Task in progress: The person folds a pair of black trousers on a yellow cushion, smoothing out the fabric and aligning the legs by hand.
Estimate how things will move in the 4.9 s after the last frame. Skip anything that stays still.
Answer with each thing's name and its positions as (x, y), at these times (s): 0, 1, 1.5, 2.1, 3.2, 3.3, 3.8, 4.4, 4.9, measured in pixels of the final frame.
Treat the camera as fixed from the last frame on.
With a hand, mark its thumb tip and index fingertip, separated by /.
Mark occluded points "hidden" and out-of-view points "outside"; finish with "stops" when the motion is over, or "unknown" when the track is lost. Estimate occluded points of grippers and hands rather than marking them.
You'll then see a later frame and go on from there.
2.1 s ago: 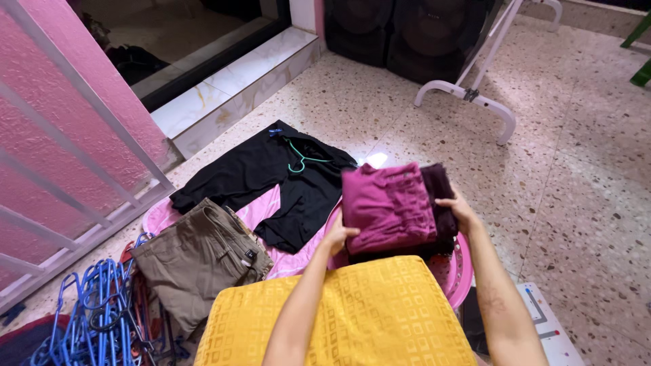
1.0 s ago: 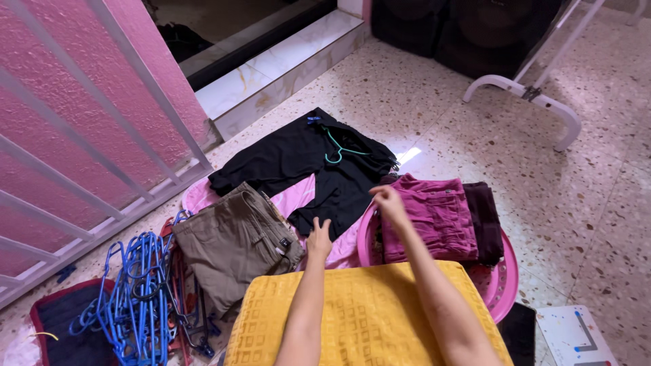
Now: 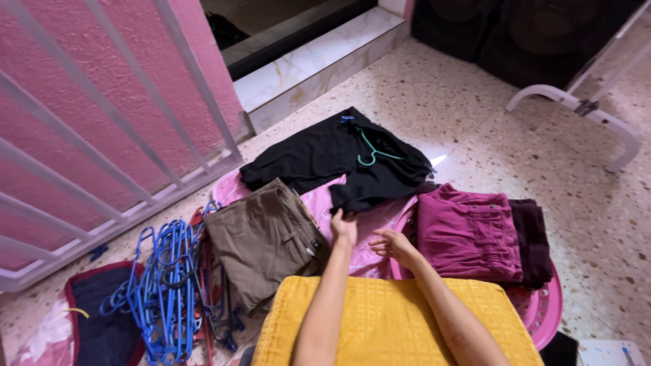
black trousers: (346, 163) (349, 184) (336, 206) (343, 218) (579, 364) (575, 362) (540, 318) (569, 322) (474, 266)
green hanger: (374, 150) (393, 150) (369, 175) (378, 198) hidden hidden hidden outside (538, 232)
blue clothespin: (347, 119) (352, 128) (330, 150) (345, 151) outside outside outside outside (463, 120)
blue clothespin: (431, 172) hidden hidden (386, 251) hidden hidden hidden outside outside
left hand: (341, 205)/(346, 205) (339, 219)/(346, 222) (334, 238)/(347, 242) (346, 211)/(355, 210) outside outside outside/(603, 362) (536, 322)/(539, 312) (420, 308)/(397, 294)
right hand: (380, 228)/(370, 230) (339, 255)/(338, 243) (364, 213)/(374, 199) (382, 281)/(365, 279) outside/(566, 355) outside/(570, 355) outside/(579, 353) outside outside/(516, 276)

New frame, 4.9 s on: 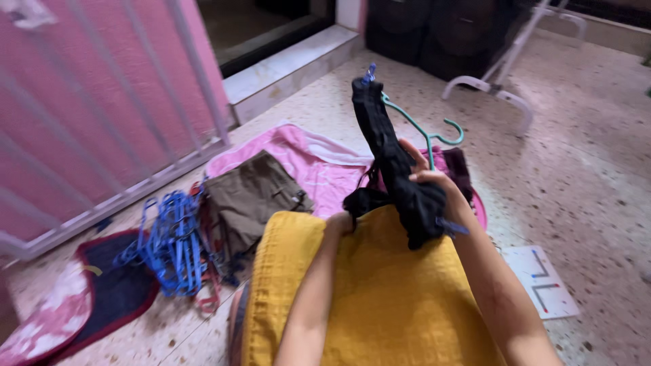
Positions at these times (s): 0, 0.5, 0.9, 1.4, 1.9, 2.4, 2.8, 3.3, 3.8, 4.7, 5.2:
black trousers: (397, 178) (317, 155) (293, 183) (304, 194) (307, 198) (308, 195) (306, 196) (301, 203) (293, 202) (290, 209) (296, 205)
green hanger: (425, 137) (361, 119) (329, 147) (347, 172) (347, 175) (350, 173) (343, 171) (320, 177) (306, 174) (271, 191) (303, 166)
blue clothespin: (370, 73) (309, 44) (271, 92) (312, 141) (325, 148) (336, 138) (321, 129) (290, 134) (284, 124) (233, 150) (212, 114)
blue clothespin: (453, 227) (361, 224) (348, 253) (342, 251) (328, 244) (305, 234) (295, 229) (296, 227) (189, 268) (194, 261) hidden
left hand: (365, 218)/(349, 217) (305, 197)/(319, 197) (285, 204)/(288, 195) (354, 268)/(350, 236) (334, 247)/(322, 233) (310, 231)/(306, 234) (285, 226)/(289, 223) (289, 227)/(284, 218) (163, 267)/(168, 262) (190, 257)/(193, 256) (230, 174)/(227, 167)
right hand: (416, 182)/(397, 141) (337, 174)/(324, 137) (319, 203)/(306, 168) (333, 199)/(329, 180) (329, 203)/(329, 179) (326, 205)/(335, 173) (323, 207)/(331, 174) (310, 217)/(309, 184) (299, 225)/(285, 213) (289, 241)/(275, 226) (325, 219)/(307, 202)

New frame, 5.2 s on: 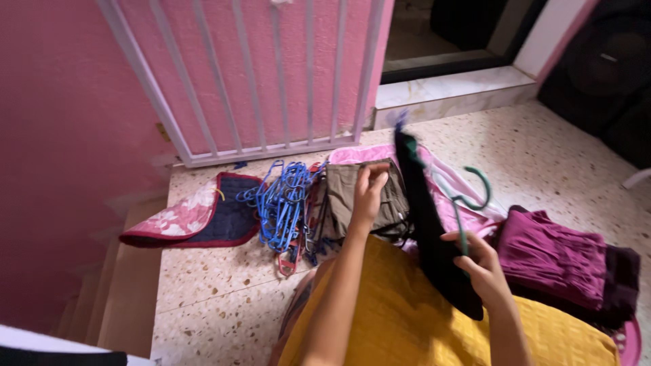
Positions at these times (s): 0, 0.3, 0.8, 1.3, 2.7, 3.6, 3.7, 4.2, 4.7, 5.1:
black trousers: (432, 234) (419, 262) (436, 262) (441, 265) (420, 250) (410, 246) (425, 244) (410, 249) (408, 245) (397, 241)
green hanger: (451, 201) (417, 231) (437, 246) (440, 239) (440, 239) (440, 239) (440, 239) (423, 267) (410, 270) (399, 253)
blue clothespin: (401, 120) (375, 189) (365, 212) (369, 213) (305, 221) hidden hidden hidden hidden hidden
left hand: (384, 177)/(384, 169) (400, 219)/(390, 207) (362, 207)/(364, 196) (373, 216)/(375, 209) (290, 218)/(295, 218) (364, 220)/(364, 215) (390, 255)/(380, 237) (391, 274)/(380, 246) (372, 270)/(368, 246) (348, 239)/(347, 230)
right hand: (456, 264)/(446, 238) (434, 253)/(418, 251) (491, 293)/(479, 283) (493, 253)/(485, 250) (349, 241)/(343, 233) (338, 264)/(331, 258) (335, 263)/(330, 254) (365, 303)/(356, 280) (424, 288)/(422, 259) (427, 259)/(423, 256)

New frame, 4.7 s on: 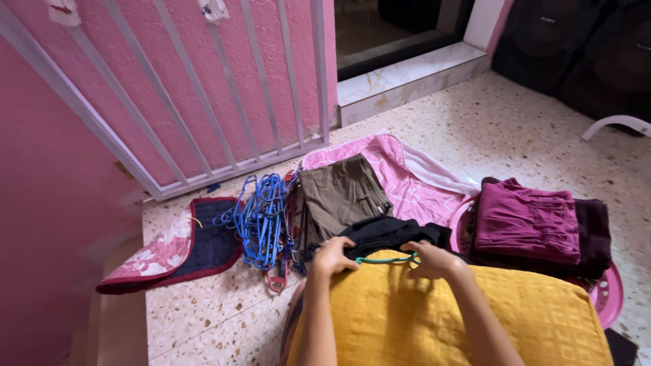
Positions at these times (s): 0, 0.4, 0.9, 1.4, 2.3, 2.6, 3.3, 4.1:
black trousers: (392, 234) (380, 232) (390, 244) (407, 249) (396, 231) stops
green hanger: (395, 260) (380, 246) (386, 226) (416, 207) (320, 180) (270, 189) (276, 204) (277, 210)
left hand: (358, 267)/(350, 244) (329, 241)/(326, 233) (319, 226)/(325, 228) (362, 232)/(361, 231) (308, 219)/(318, 218) (286, 230)/(296, 230) (301, 243)/(299, 238) (310, 229)/(303, 225)
right hand: (410, 276)/(404, 247) (407, 247)/(404, 244) (453, 205)/(442, 218) (503, 197)/(476, 219) (309, 224)/(313, 202) (274, 231)/(286, 207) (287, 229)/(301, 226) (363, 227)/(368, 220)

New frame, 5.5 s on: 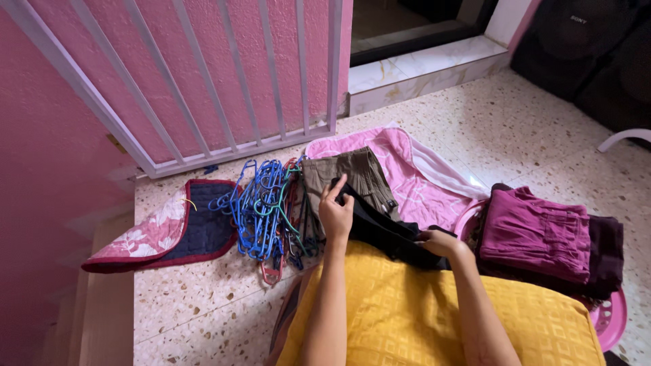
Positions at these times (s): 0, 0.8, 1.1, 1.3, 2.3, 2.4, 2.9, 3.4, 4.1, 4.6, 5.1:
black trousers: (392, 232) (392, 223) (419, 223) (418, 226) (409, 222) (408, 223) (430, 253) (417, 253) (494, 247) (365, 249) (443, 255)
left hand: (345, 196)/(344, 177) (340, 196)/(343, 186) (337, 203)/(349, 186) (335, 205)/(344, 193) (282, 201)/(276, 192) (277, 204)/(275, 190) (330, 266)/(339, 244) (414, 239)/(405, 225) (350, 204)/(349, 205) (442, 248)/(433, 237) (364, 245)/(359, 238)
right hand: (415, 244)/(412, 237) (443, 224)/(440, 213) (505, 195)/(512, 190) (503, 196)/(508, 187) (544, 200)/(558, 191) (552, 207)/(560, 194) (531, 233)/(512, 215) (416, 239)/(415, 226) outside (423, 266)/(426, 232) (574, 229)/(577, 220)

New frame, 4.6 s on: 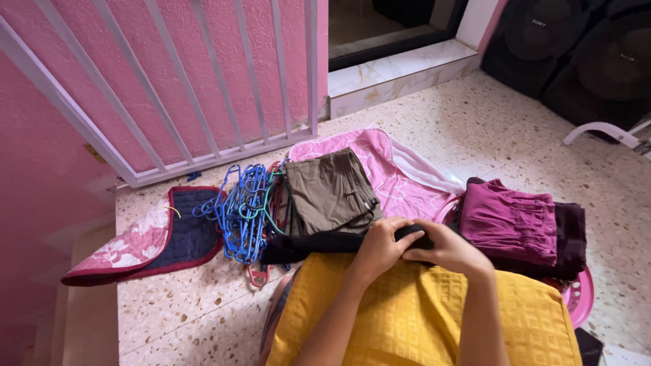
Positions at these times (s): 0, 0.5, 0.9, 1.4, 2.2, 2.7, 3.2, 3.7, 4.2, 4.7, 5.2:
black trousers: (351, 244) (425, 246) (423, 251) (385, 257) (370, 253) (350, 233) (370, 246) (364, 253) (354, 257) (347, 256) (360, 257)
left hand: (422, 237)/(413, 227) (349, 238)/(344, 232) (348, 211)/(342, 212) (366, 204)/(361, 201) (376, 232)/(357, 199) (311, 203)/(312, 206) (386, 257)/(382, 232) (333, 263)/(342, 248) (350, 263)/(350, 225) (309, 255)/(308, 240) (380, 261)/(367, 233)
right hand: (406, 256)/(407, 223) (539, 213)/(541, 206) (550, 226)/(543, 225) (388, 246)/(394, 219) (377, 239)/(379, 235) (402, 250)/(407, 238) (381, 255)/(378, 234) (383, 253)/(386, 242) (362, 243)/(365, 234) (382, 262)/(384, 251) (382, 227)/(383, 234)

